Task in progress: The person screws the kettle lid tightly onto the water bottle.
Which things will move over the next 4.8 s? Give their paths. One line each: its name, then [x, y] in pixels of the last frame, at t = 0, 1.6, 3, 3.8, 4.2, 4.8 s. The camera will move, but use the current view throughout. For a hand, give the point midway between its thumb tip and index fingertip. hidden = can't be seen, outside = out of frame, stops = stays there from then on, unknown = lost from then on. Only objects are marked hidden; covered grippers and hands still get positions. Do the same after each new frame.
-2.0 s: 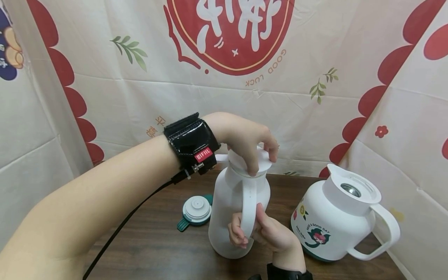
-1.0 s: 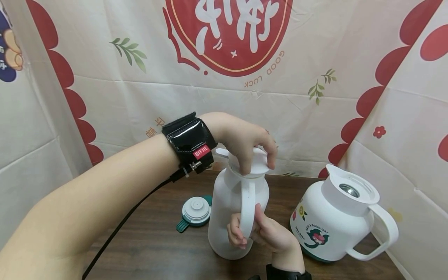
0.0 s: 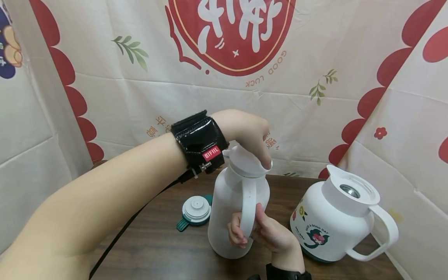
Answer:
left hand: [271, 161] [266, 168] [263, 165] [270, 153] [268, 161] [266, 163]

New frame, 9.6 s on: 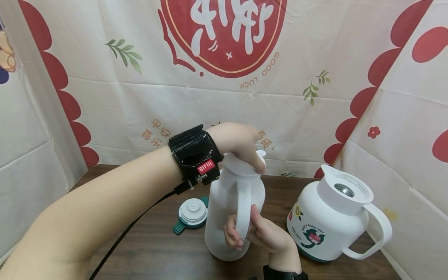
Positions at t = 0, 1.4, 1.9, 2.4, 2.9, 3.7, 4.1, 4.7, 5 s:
left hand: [265, 164] [259, 170] [258, 170] [260, 168] [260, 168] [274, 161] [271, 163] [265, 170] [265, 171]

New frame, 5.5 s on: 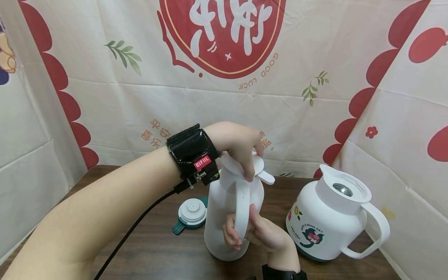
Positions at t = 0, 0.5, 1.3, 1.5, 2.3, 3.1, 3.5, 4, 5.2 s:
white thermos lid with lever: [243, 164] [243, 163] [243, 164] [243, 164] [243, 167] [246, 173] stops
left hand: [264, 170] [263, 170] [263, 170] [263, 170] [274, 167] [271, 179] [268, 178] stops

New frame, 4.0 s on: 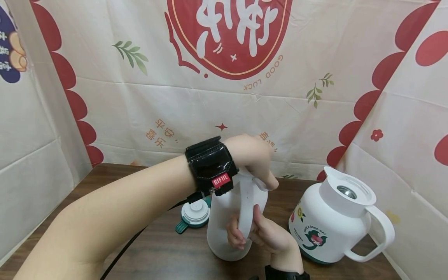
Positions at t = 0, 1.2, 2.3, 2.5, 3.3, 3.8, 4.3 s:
white thermos lid with lever: [249, 173] [247, 173] [247, 162] stops
left hand: [270, 179] [271, 180] [229, 138] [223, 158] [230, 196] stops

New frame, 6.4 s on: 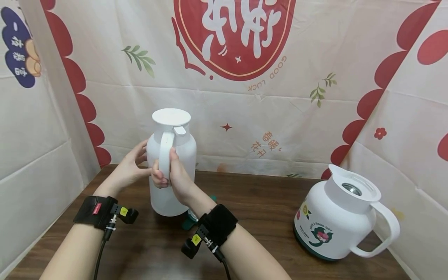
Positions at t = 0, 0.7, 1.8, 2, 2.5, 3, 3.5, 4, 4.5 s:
white thermos lid with lever: [171, 117] [167, 122] [162, 128] stops
left hand: [163, 153] [161, 156] [158, 160] [158, 160] [158, 160] [157, 161] [156, 161] [157, 163] [158, 179]
right hand: [174, 162] [170, 163] [161, 168] [160, 167] [159, 167] [159, 167] [156, 168] [165, 170] [195, 182]

